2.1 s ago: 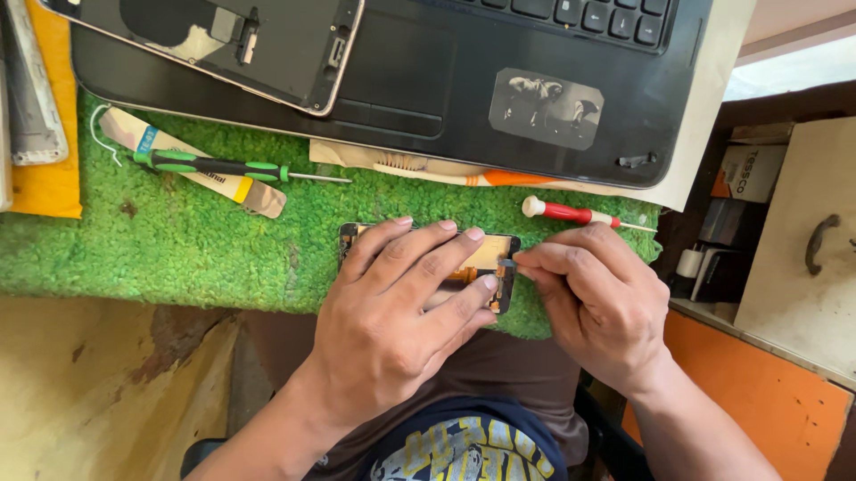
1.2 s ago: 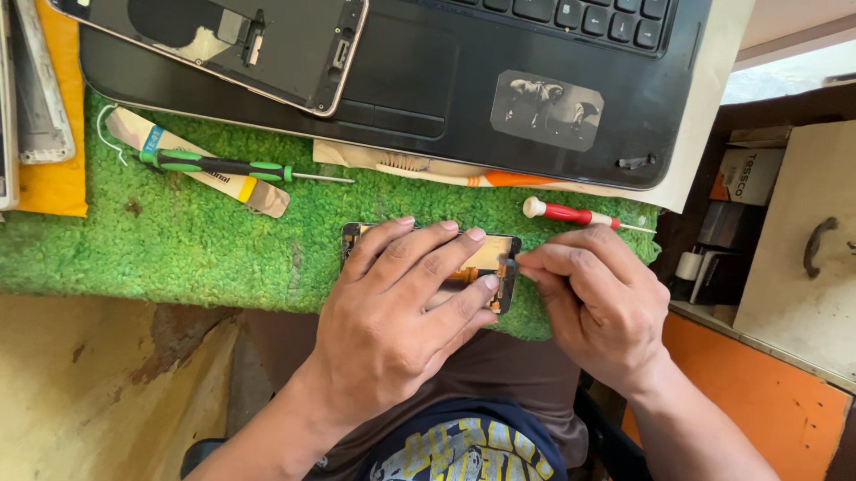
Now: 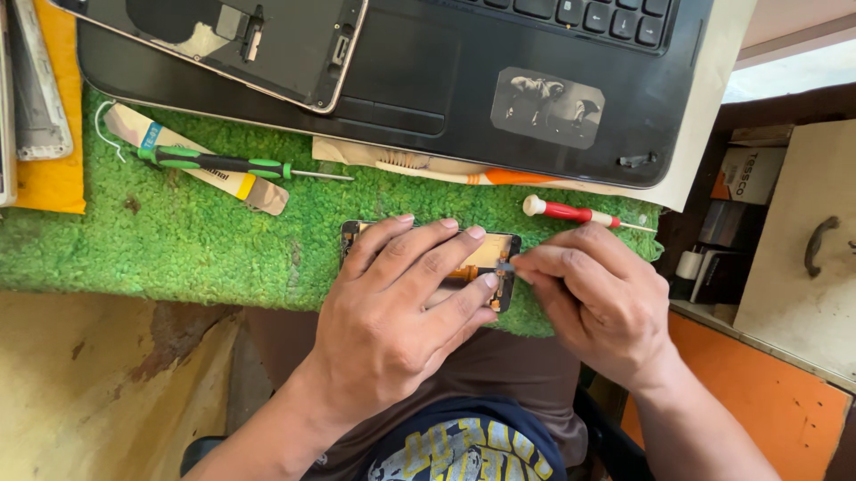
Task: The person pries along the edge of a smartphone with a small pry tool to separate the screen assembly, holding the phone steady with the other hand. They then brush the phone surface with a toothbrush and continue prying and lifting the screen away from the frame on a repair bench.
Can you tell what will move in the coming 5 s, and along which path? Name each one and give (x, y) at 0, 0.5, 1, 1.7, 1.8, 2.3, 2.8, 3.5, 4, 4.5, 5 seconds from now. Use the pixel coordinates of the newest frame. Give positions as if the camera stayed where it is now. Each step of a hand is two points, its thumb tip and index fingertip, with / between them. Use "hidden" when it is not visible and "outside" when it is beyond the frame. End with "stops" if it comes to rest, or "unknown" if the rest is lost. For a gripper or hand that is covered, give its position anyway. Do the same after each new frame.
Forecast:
phone screen panel with orange flex cable: (431, 266) (430, 266) (430, 267) (430, 267) (429, 267) (425, 267) (431, 286) (473, 293) (474, 278) (467, 280) (467, 285)
small metal pry blade: (506, 266) (511, 264) (508, 269) (513, 278) (512, 275) (537, 268) (533, 282) (548, 275) (537, 248) (526, 252) (531, 258)
left hand: (485, 316)/(490, 277) (485, 317)/(490, 278) (486, 318)/(491, 279) (487, 318)/(488, 277) (487, 318)/(488, 278) (491, 311)/(485, 268) (431, 337)/(459, 254) (508, 332)/(459, 254) (506, 328)/(513, 235) (499, 344)/(507, 242) (494, 350)/(508, 252)
right hand: (526, 265)/(528, 256) (532, 263)/(531, 255) (533, 263)/(531, 255) (534, 276)/(535, 266) (533, 275)/(535, 264) (556, 266)/(560, 251) (551, 284)/(552, 271) (567, 275)/(570, 258) (556, 254)/(556, 233) (544, 262)/(539, 238) (549, 271)/(546, 243)

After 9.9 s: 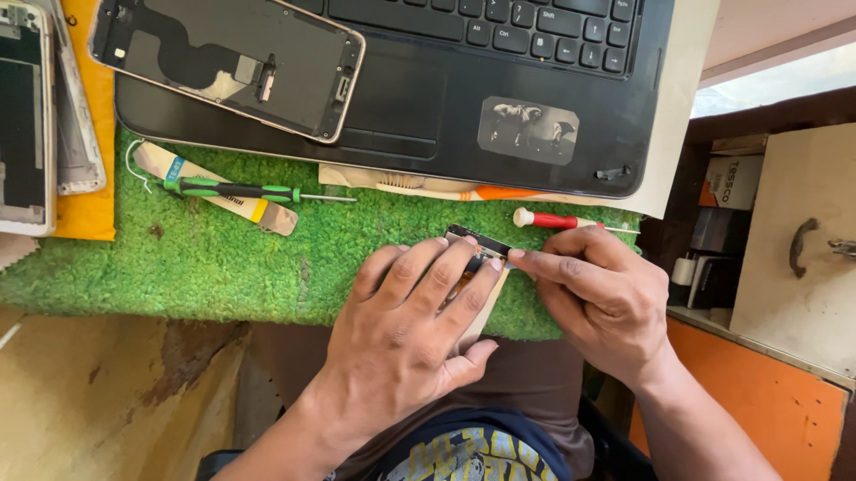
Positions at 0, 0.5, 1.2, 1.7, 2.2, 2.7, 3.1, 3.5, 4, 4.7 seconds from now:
small metal pry blade: (508, 263) (509, 263) (514, 262) (554, 257) (524, 270) (522, 271) (519, 270) stops
left hand: (485, 350)/(495, 264) (485, 349)/(495, 264) (484, 349)/(493, 262) (491, 341)/(510, 271) (491, 337)/(503, 258) (489, 332)/(506, 257) (488, 329)/(504, 259) (491, 329)/(503, 251) stops
right hand: (539, 270)/(522, 249) (539, 269)/(521, 246) (544, 268)/(532, 249) (573, 264)/(575, 244) (542, 279)/(543, 267) (530, 280)/(538, 275) (530, 280)/(536, 274) (529, 289)/(524, 276) (528, 286)/(525, 273) (521, 281)/(522, 270)

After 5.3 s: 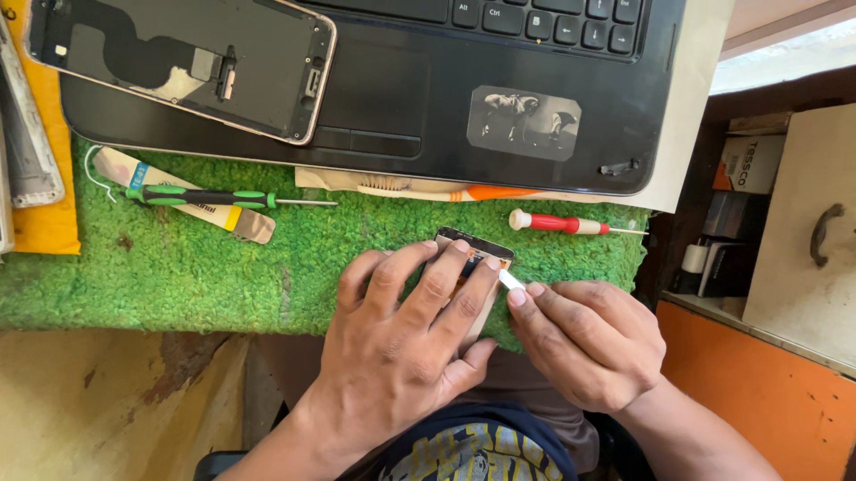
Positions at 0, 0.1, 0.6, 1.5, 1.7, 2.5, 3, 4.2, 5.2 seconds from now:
right hand: (518, 297)/(518, 289) (517, 299)/(518, 289) (517, 302)/(517, 289) (520, 297)/(516, 283) (520, 301)/(518, 292) (522, 302)/(521, 288) (524, 293)/(530, 283) stops

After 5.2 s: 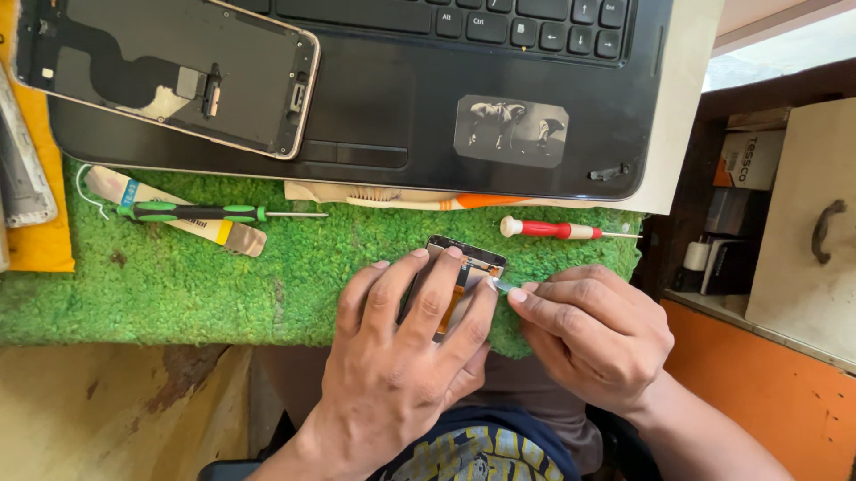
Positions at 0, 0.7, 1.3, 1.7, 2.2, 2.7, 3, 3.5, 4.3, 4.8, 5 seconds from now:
phone screen panel with orange flex cable: (447, 302) (447, 298) (449, 300) (449, 310) (444, 320) (452, 325) (455, 320) (455, 319) (446, 326) stops
small metal pry blade: (503, 286) (503, 283) (505, 280) (526, 284) (506, 306) (506, 296) (503, 293) (500, 288) stops
left hand: (473, 338)/(488, 283) (474, 331)/(489, 277) (479, 338)/(491, 276) (480, 350)/(483, 290) (480, 364)/(466, 313) (479, 381)/(489, 311) (481, 374)/(486, 293) (478, 372)/(481, 289) (449, 363)/(473, 303) (449, 355)/(474, 299) (448, 354)/(473, 299)
right hand: (521, 298)/(522, 289) (527, 298)/(523, 283) (527, 302)/(517, 285) (545, 284)/(554, 281) (529, 307)/(520, 298) (528, 299)/(529, 290) (526, 289)/(523, 283) (519, 289)/(516, 273) (512, 293)/(507, 276) (514, 285)/(506, 271) (515, 285)/(506, 271)

